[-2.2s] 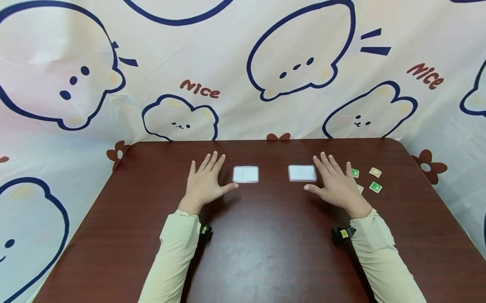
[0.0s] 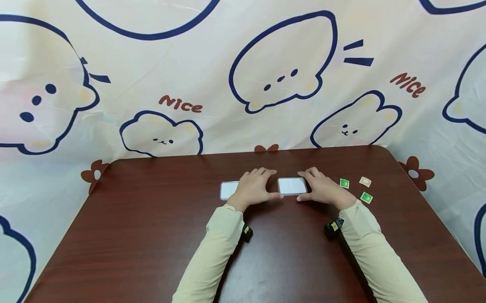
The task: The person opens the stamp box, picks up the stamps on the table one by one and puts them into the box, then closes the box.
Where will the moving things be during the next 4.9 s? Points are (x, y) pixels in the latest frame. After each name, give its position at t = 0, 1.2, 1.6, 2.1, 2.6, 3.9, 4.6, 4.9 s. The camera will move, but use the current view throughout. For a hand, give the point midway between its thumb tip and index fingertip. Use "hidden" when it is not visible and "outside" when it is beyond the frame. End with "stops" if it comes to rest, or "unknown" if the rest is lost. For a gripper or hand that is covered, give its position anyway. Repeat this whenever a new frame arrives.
clear plastic box lid: (292, 185) (291, 185) (292, 185) (292, 185) (294, 196) (300, 224) stops
left hand: (275, 184) (277, 187) (277, 187) (276, 187) (277, 187) (277, 184) (269, 179) (253, 177)
right hand: (292, 185) (291, 186) (292, 186) (293, 186) (295, 197) (301, 223) (301, 215) (291, 205)

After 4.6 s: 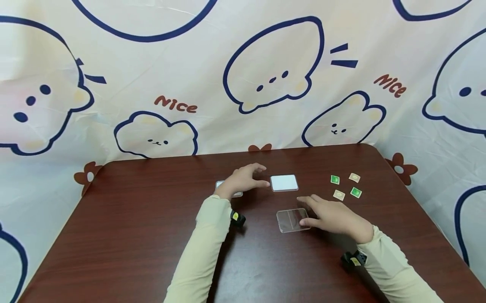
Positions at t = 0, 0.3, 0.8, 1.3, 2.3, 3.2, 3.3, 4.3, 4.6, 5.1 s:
clear plastic box lid: (229, 189) (229, 189) (229, 189) (229, 189) (229, 189) (229, 188) (229, 188) (230, 188) (231, 191) (233, 205)
left hand: (263, 176) (247, 175) (227, 180) (219, 185) (216, 190) stops
right hand: (294, 210) (285, 201) (259, 195) (245, 190) (235, 188) (233, 188) (232, 188) (234, 189) (234, 193) (236, 206)

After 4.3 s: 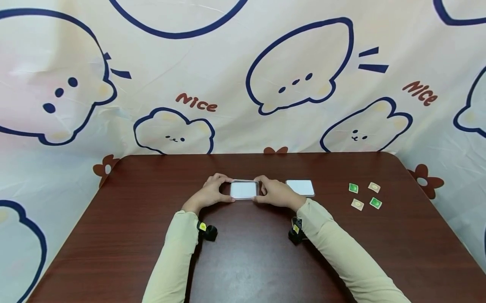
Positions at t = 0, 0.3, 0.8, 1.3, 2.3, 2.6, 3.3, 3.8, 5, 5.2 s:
clear plastic box lid: (245, 189) (246, 192) (248, 207) (247, 223) (248, 231) (248, 231) (248, 231) (248, 231) hidden hidden
left hand: (230, 190) (230, 190) (230, 189) (230, 188) (231, 189) (230, 188) (249, 174) (277, 175) (287, 185) (287, 185)
right hand: (249, 190) (249, 195) (251, 208) (251, 222) (252, 231) (254, 229) (294, 208) (333, 196) (357, 201) (355, 202)

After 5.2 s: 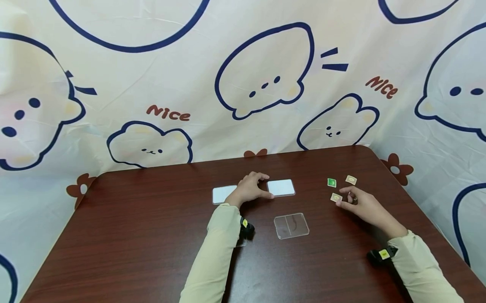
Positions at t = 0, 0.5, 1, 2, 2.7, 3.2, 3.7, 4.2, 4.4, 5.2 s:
yellow stamp: (336, 198) (336, 198) (336, 198) (330, 198) (307, 190) (291, 188) (279, 189) (275, 188) stops
right hand: (333, 197) (331, 197) (331, 199) (325, 198) (302, 190) (285, 189) (274, 189) (269, 188) (269, 188) (284, 180)

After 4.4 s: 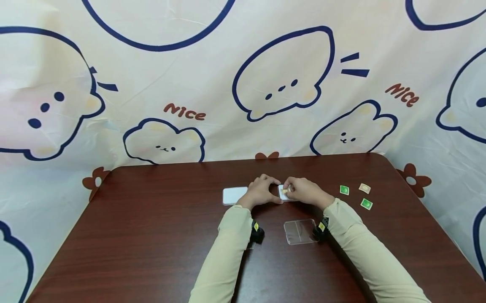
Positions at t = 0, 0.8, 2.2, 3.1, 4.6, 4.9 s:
yellow stamp: (364, 188) (364, 188) (364, 188) (364, 188) (341, 181) (332, 180)
right hand: (280, 191) (296, 184) (360, 184) (360, 188) (335, 180) (326, 179)

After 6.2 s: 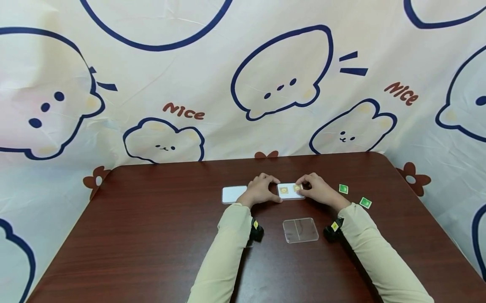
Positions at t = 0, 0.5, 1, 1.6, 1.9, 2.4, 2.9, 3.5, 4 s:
left hand: (277, 191) (277, 191) (277, 190) (273, 184) (259, 179) (232, 182) (222, 187) (222, 191) (222, 193)
right hand: (292, 189) (292, 189) (295, 186) (304, 186) (310, 184) (320, 180) (329, 180) (337, 187) (338, 189)

